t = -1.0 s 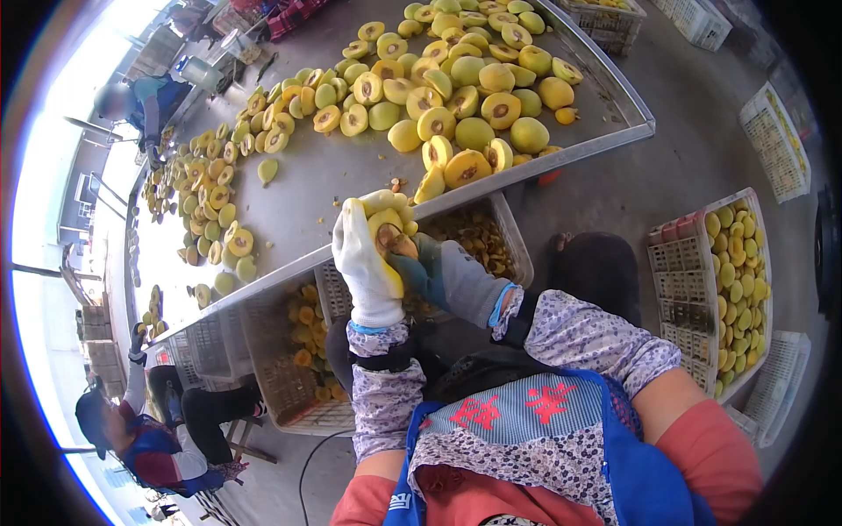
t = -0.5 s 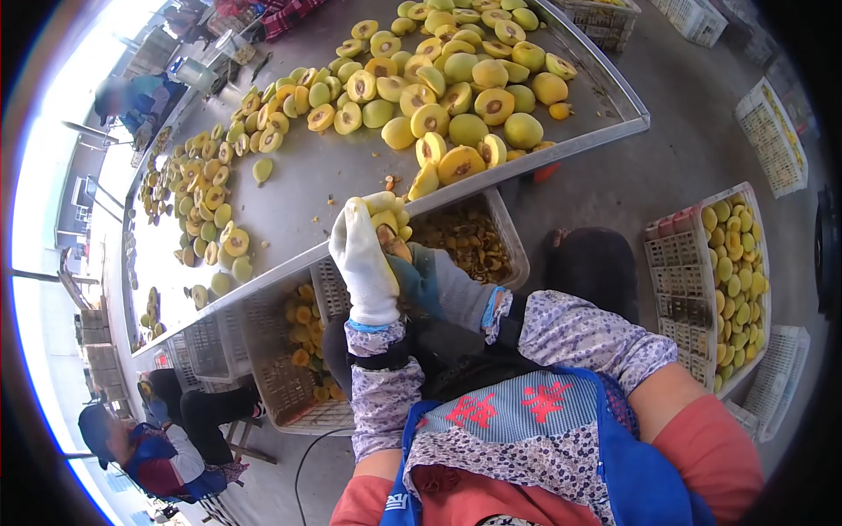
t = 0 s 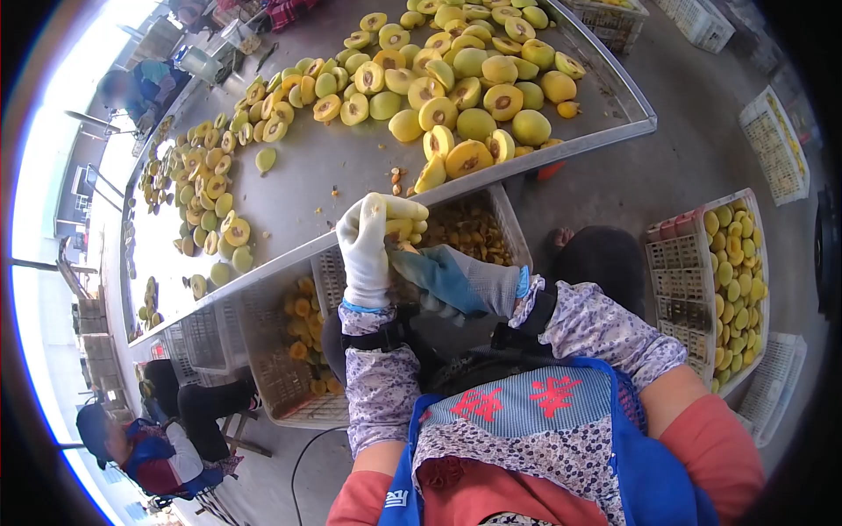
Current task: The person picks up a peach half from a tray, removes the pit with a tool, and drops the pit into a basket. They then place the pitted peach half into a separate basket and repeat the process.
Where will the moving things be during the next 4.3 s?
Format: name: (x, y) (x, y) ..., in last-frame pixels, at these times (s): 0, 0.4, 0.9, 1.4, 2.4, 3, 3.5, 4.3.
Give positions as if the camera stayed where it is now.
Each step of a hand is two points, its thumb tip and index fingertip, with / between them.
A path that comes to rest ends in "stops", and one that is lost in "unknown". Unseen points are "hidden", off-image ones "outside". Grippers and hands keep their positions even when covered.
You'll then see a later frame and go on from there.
yellow peach half: (400, 230) (315, 235) hidden hidden hidden hidden hidden hidden
yellow peach half: (432, 176) (432, 176) (427, 171) (419, 159) (403, 197) (412, 204) (404, 197) (396, 227)
small pitting tool: (407, 249) (418, 269) (446, 243) (454, 190) (418, 216) (424, 223) (426, 217) (396, 240)
left hand: (372, 193)/(410, 212) (277, 219)/(298, 208) (429, 173)/(400, 151) (428, 161)/(417, 145) (362, 176)/(404, 159) (385, 172)/(417, 173) (390, 187)/(395, 162) (361, 185)/(396, 199)
right hand: (392, 251)/(416, 294) (418, 282)/(427, 279) (448, 253)/(462, 245) (449, 205)/(457, 199) (409, 227)/(422, 229) (416, 239)/(429, 226) (418, 215)/(407, 244) (399, 253)/(425, 295)

